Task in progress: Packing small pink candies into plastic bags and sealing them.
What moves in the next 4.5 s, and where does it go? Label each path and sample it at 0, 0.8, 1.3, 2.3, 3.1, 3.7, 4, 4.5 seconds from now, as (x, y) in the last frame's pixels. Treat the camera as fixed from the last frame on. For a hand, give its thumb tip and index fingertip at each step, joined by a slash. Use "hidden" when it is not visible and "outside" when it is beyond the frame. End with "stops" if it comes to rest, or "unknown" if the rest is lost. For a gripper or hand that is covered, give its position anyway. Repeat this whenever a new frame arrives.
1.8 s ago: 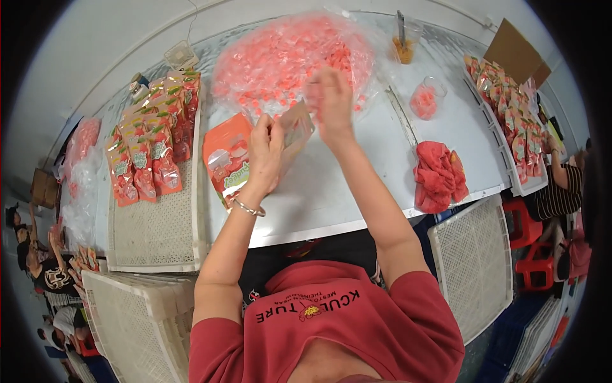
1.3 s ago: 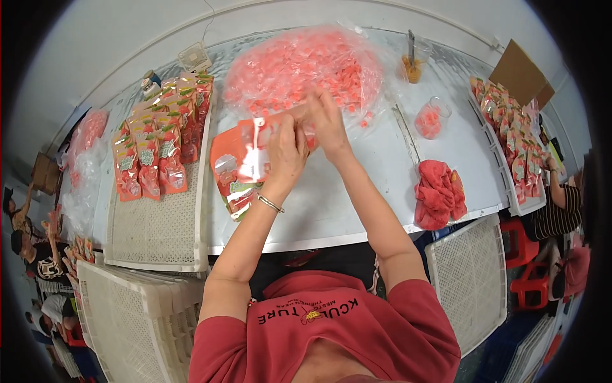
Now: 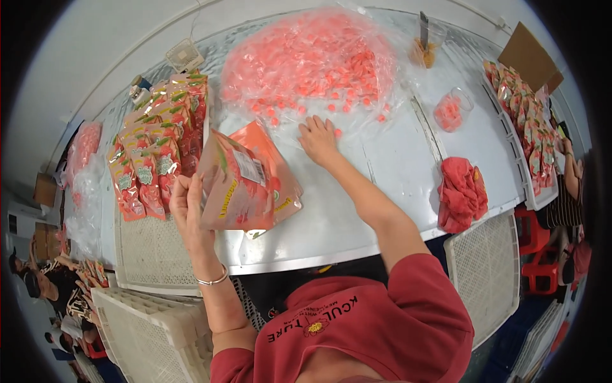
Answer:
pink printed candy pouch: (234, 184) (246, 215) (246, 212) (235, 226) (338, 166) (330, 171) (323, 160) (277, 210)
handful of pink wrapped candies: (323, 132) (353, 182) (353, 182) (353, 182) (379, 149) hidden hidden hidden
left hand: (195, 176)/(196, 192) (194, 208)/(198, 223) (196, 207)/(199, 223) (189, 217)/(193, 234) (319, 142)/(311, 151) (318, 139)/(315, 146) (299, 142)/(297, 155) (240, 200)/(240, 215)
right hand: (299, 141)/(302, 123) (367, 142)/(369, 135) (409, 82)/(407, 77) (357, 154)/(353, 135) (372, 87)/(358, 99) (322, 117)/(322, 128) (316, 172)/(321, 167) (327, 109)/(335, 94)

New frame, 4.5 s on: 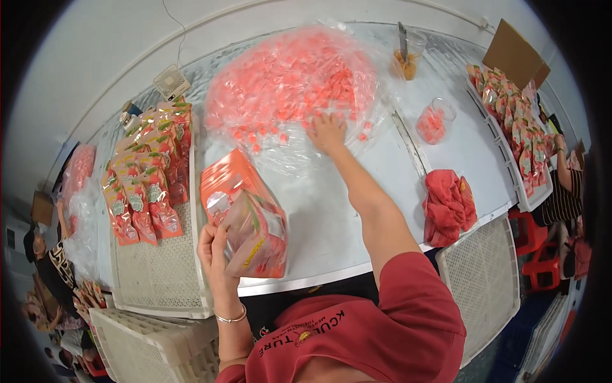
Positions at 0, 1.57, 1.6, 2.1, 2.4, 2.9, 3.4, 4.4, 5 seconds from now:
pink printed candy pouch: (256, 237) (249, 258) (249, 257) (254, 255) (288, 224) (303, 191) (287, 212) (255, 232) (248, 251)
handful of pink wrapped candies: (323, 123) hidden hidden hidden (353, 178) (305, 158) hidden hidden hidden
left hand: (221, 229)/(221, 242) (213, 246)/(215, 260) (212, 247)/(214, 260) (214, 233)/(215, 246) (261, 198)/(258, 212) (283, 164)/(282, 173) (250, 163)/(262, 168) (242, 205)/(255, 198) (242, 222)/(242, 211)
right hand: (309, 131)/(317, 116) (310, 195)/(308, 182) (311, 197)/(309, 183) (323, 225)/(321, 206) (346, 171)/(349, 178) (302, 147)/(299, 152) (312, 204)/(297, 192) (282, 202)/(282, 193) (267, 219)/(264, 209)

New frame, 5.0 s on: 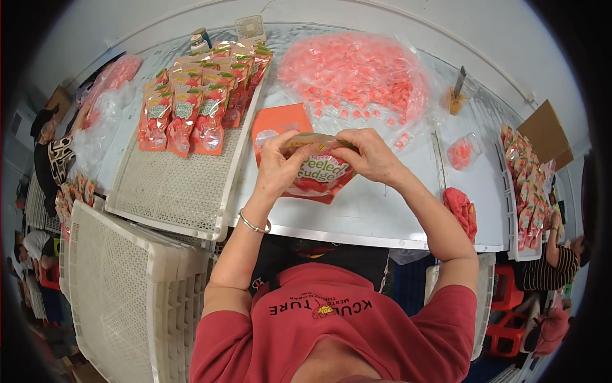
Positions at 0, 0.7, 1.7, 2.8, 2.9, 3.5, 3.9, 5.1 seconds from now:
pink printed candy pouch: (317, 169) (312, 169) (223, 106) (227, 111) (222, 114) (229, 112) stops
pink printed candy pouch: (277, 129) (277, 129) (277, 129) (277, 129) (277, 129) (291, 145) (294, 145) (301, 155)
left hand: (314, 147)/(315, 139) (301, 144)/(304, 136) (180, 111)/(166, 110) (227, 129)/(196, 110) (226, 130)/(196, 109) (284, 185)/(281, 168) (291, 163)/(283, 163) (285, 152)/(276, 156)
right hand: (335, 153)/(333, 147) (322, 151)/(323, 145) (244, 84)/(244, 87) (352, 97)/(367, 88) (339, 103)/(354, 91) (358, 149)/(368, 132) (330, 160)/(331, 143) (338, 167)/(343, 152)

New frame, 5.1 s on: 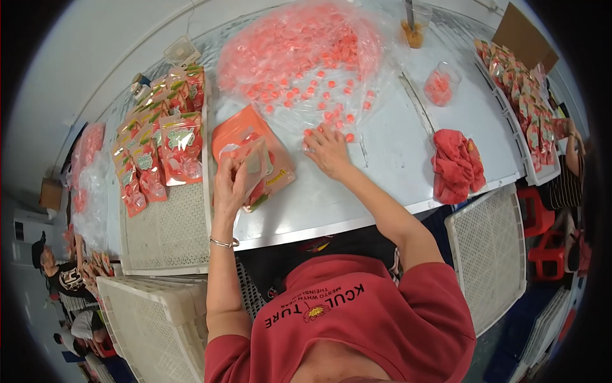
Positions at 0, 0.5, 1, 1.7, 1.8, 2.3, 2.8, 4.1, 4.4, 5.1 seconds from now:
pink printed candy pouch: (251, 168) (242, 176) (232, 181) (274, 145) (297, 140) (306, 128) (274, 114) (250, 176) (254, 183) (302, 150)
handful of pink wrapped candies: (320, 136) (325, 157) (331, 157) (348, 131) (351, 111) hidden hidden hidden hidden hidden
handful of pink wrapped candies: hidden hidden hidden hidden hidden hidden hidden (341, 152) (349, 158) (357, 121)
left hand: (243, 165)/(237, 172) (224, 171)/(222, 184) (215, 172)/(215, 186) (262, 134)/(259, 148) (281, 129)/(277, 141) (289, 120)/(287, 130) (257, 112)/(252, 123) (220, 165)/(221, 183) (217, 171)/(218, 188) (283, 132)/(278, 145)
right hand: (310, 152)/(308, 135) (367, 135)/(363, 126) (323, 161)/(320, 148) (343, 123)/(344, 129) (353, 89)/(347, 100) (299, 145)/(302, 136) (319, 166)/(316, 154) (326, 158)/(330, 143) (366, 124)/(366, 116) (360, 98)/(353, 103)

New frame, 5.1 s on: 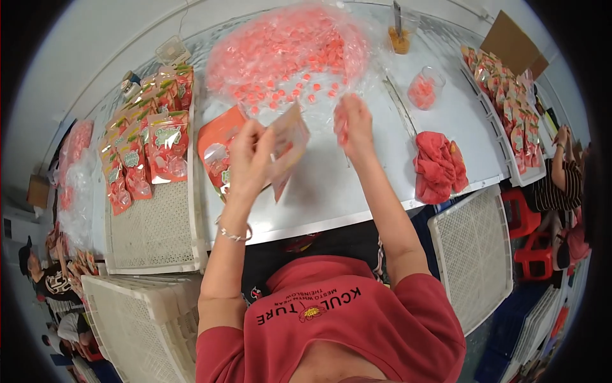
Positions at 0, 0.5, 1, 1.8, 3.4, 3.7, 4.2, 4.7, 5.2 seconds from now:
pink printed candy pouch: (286, 148) (298, 160) (300, 137) (244, 178) (244, 187) (264, 166) (307, 156) (304, 137) (287, 142)
handful of pink wrapped candies: hidden hidden hidden (307, 100) hidden (338, 156) (302, 116) hidden hidden
left hand: (268, 129)/(263, 142) (281, 122)/(279, 132) (283, 123)/(280, 135) (218, 163)/(215, 178) (207, 170)/(207, 183) (235, 150)/(233, 163) (289, 117)/(288, 125) (285, 117)/(284, 126) (271, 121)/(272, 131)
right hand: (344, 100)/(337, 104) (293, 120)/(293, 117) (302, 149)/(301, 132) (304, 102)/(304, 91) (316, 167)/(319, 140) (333, 151)/(336, 148) (289, 105)/(299, 103) (288, 90)/(297, 92) (289, 125)/(288, 122)

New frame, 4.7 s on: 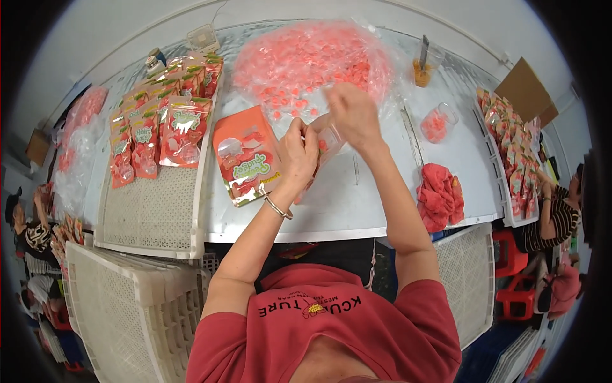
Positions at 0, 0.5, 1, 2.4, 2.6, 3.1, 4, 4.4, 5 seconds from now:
pink printed candy pouch: (323, 148) (304, 151) (312, 164) (287, 180) (289, 181) (265, 186) (168, 134) (177, 124) (174, 127)
large clear bag of pink candies: (313, 65) (313, 65) (313, 65) (313, 65) (313, 65) (313, 65) (313, 65) (318, 69) (312, 82)
left hand: (310, 127)/(307, 135) (295, 127)/(294, 137) (305, 117)/(320, 138) (284, 156)/(282, 147) (286, 156)/(286, 147) (272, 163)/(273, 154) (199, 149)/(171, 135) (204, 142)/(174, 130) (200, 142)/(169, 128)
right hand: (319, 102)/(327, 105) (316, 135)/(314, 131) (341, 172)/(339, 156) (308, 155)/(312, 152) (304, 156)/(307, 152) (302, 155)/(302, 151) (205, 110)/(210, 103) (278, 67)/(283, 65) (308, 109)/(314, 93)

